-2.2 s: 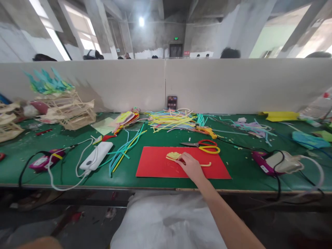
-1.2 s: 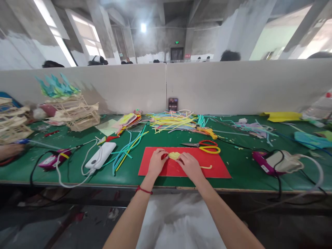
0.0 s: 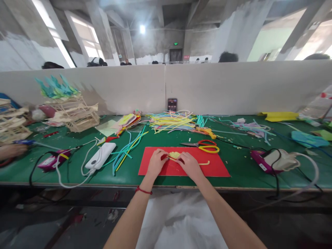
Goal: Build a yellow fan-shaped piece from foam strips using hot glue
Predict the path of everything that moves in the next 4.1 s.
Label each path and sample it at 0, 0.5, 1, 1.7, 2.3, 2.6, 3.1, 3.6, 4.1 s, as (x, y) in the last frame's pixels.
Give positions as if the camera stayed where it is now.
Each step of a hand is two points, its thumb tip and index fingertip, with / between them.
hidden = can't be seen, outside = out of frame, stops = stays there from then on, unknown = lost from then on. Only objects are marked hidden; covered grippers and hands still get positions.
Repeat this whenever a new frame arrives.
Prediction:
pale yellow foam strip: (201, 164) (201, 165) (202, 166) (200, 161) (199, 159) (195, 153) (193, 152) (183, 154) (184, 156)
left hand: (166, 158)/(168, 155) (167, 157)/(168, 155) (166, 157)/(168, 155) (175, 160)/(176, 160) (176, 161)/(177, 162) (176, 163)/(176, 164) (177, 164)/(177, 165) (176, 164)/(177, 165) (166, 152)/(169, 151)
right hand: (176, 159)/(178, 162) (176, 159)/(178, 161) (178, 159)/(179, 161) (178, 159)/(179, 161) (179, 160)/(177, 162) (179, 162)/(176, 164) (180, 161)/(177, 164) (183, 156)/(180, 154) (184, 154)/(185, 154)

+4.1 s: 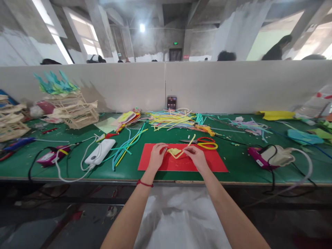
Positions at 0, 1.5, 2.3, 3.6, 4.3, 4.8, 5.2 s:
pale yellow foam strip: (183, 152) (183, 151) (183, 151) (189, 143) stops
left hand: (165, 149)/(169, 147) (167, 152)/(170, 149) (164, 152)/(167, 151) (164, 151)/(165, 151) (168, 152)/(172, 148) (170, 156)/(175, 153) (170, 156)/(175, 153)
right hand: (183, 150)/(184, 150) (183, 150)/(182, 150) (183, 148)/(183, 148) (177, 154)/(175, 155) stops

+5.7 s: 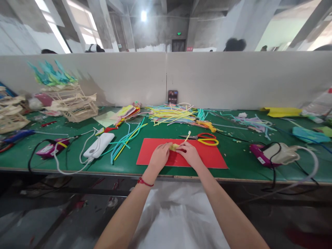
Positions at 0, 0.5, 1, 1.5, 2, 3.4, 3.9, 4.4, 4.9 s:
left hand: (167, 150)/(171, 144) (171, 157)/(172, 150) (170, 155)/(170, 149) (169, 155)/(169, 149) (168, 155)/(168, 149) (176, 160)/(176, 151) stops
right hand: (176, 150)/(175, 150) (176, 149)/(175, 150) (176, 150)/(175, 151) (176, 150)/(176, 151) (176, 150)/(176, 151) (178, 148)/(176, 148) (182, 146)/(180, 146) (207, 132)/(204, 131) (208, 126)/(209, 128)

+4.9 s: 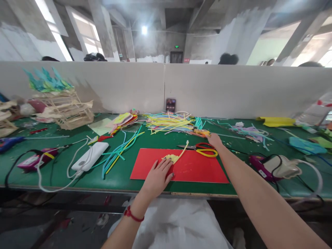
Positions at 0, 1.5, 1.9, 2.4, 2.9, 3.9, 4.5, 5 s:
yellow fan-shaped piece: (171, 158) (173, 158) (172, 158) (170, 159) (169, 159) (170, 156) (174, 146) (174, 143)
orange hot glue gun: (204, 133) (206, 127) (206, 130) (210, 130) (200, 138) (197, 148) (200, 147) (197, 147)
left hand: (173, 174)/(174, 163) (173, 170)/(176, 160) (190, 141)/(191, 137) (188, 137)/(192, 136) (170, 146)/(169, 147) (167, 155)/(168, 154) (175, 148)/(171, 146) (176, 144)/(172, 144)
right hand: (206, 135)/(208, 138) (204, 131)/(206, 131) (205, 135)/(205, 134) (208, 136)/(208, 135) (194, 144)/(199, 145) (193, 154)/(201, 152) (195, 153)/(203, 152) (193, 155)/(202, 149)

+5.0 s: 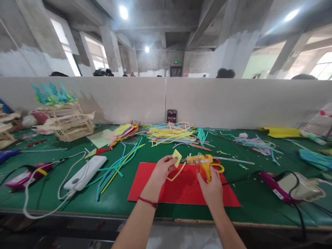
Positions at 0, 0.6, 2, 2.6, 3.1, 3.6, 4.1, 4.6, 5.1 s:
yellow fan-shaped piece: (177, 157) (174, 162) (175, 161) (175, 162) (176, 163) (177, 163) (179, 163) (180, 165) (181, 166)
left hand: (179, 159)/(175, 158) (176, 162)/(172, 162) (174, 163)/(171, 162) (174, 164)/(172, 163) (177, 164)/(174, 163) (178, 165)/(176, 164) (179, 166)/(177, 164) (181, 167)/(180, 165) (183, 169)/(181, 166)

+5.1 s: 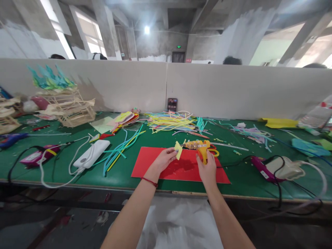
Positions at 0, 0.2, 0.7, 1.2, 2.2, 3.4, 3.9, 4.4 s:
yellow fan-shaped piece: (178, 149) (178, 150) (180, 152) (181, 153) (163, 144) (169, 148) (174, 152) (174, 156)
pale yellow foam strip: (176, 154) (176, 154) (176, 154) (176, 154) (176, 154) (173, 169) (174, 161) (171, 168)
orange hot glue gun: (201, 147) (201, 147) (201, 146) (201, 147) (196, 140) stops
left hand: (180, 152)/(178, 150) (180, 152)/(179, 150) (182, 154)/(180, 153) (182, 155)/(181, 155) (164, 145)/(163, 144) (168, 149)/(168, 148) (176, 152)/(174, 152) (174, 154)/(174, 154)
right hand: (198, 155)/(203, 148) (198, 155)/(203, 148) (198, 155)/(204, 149) (198, 155)/(205, 149) (195, 143)/(201, 141) (175, 167)/(176, 168) (180, 166)/(181, 166) (181, 167)/(181, 166)

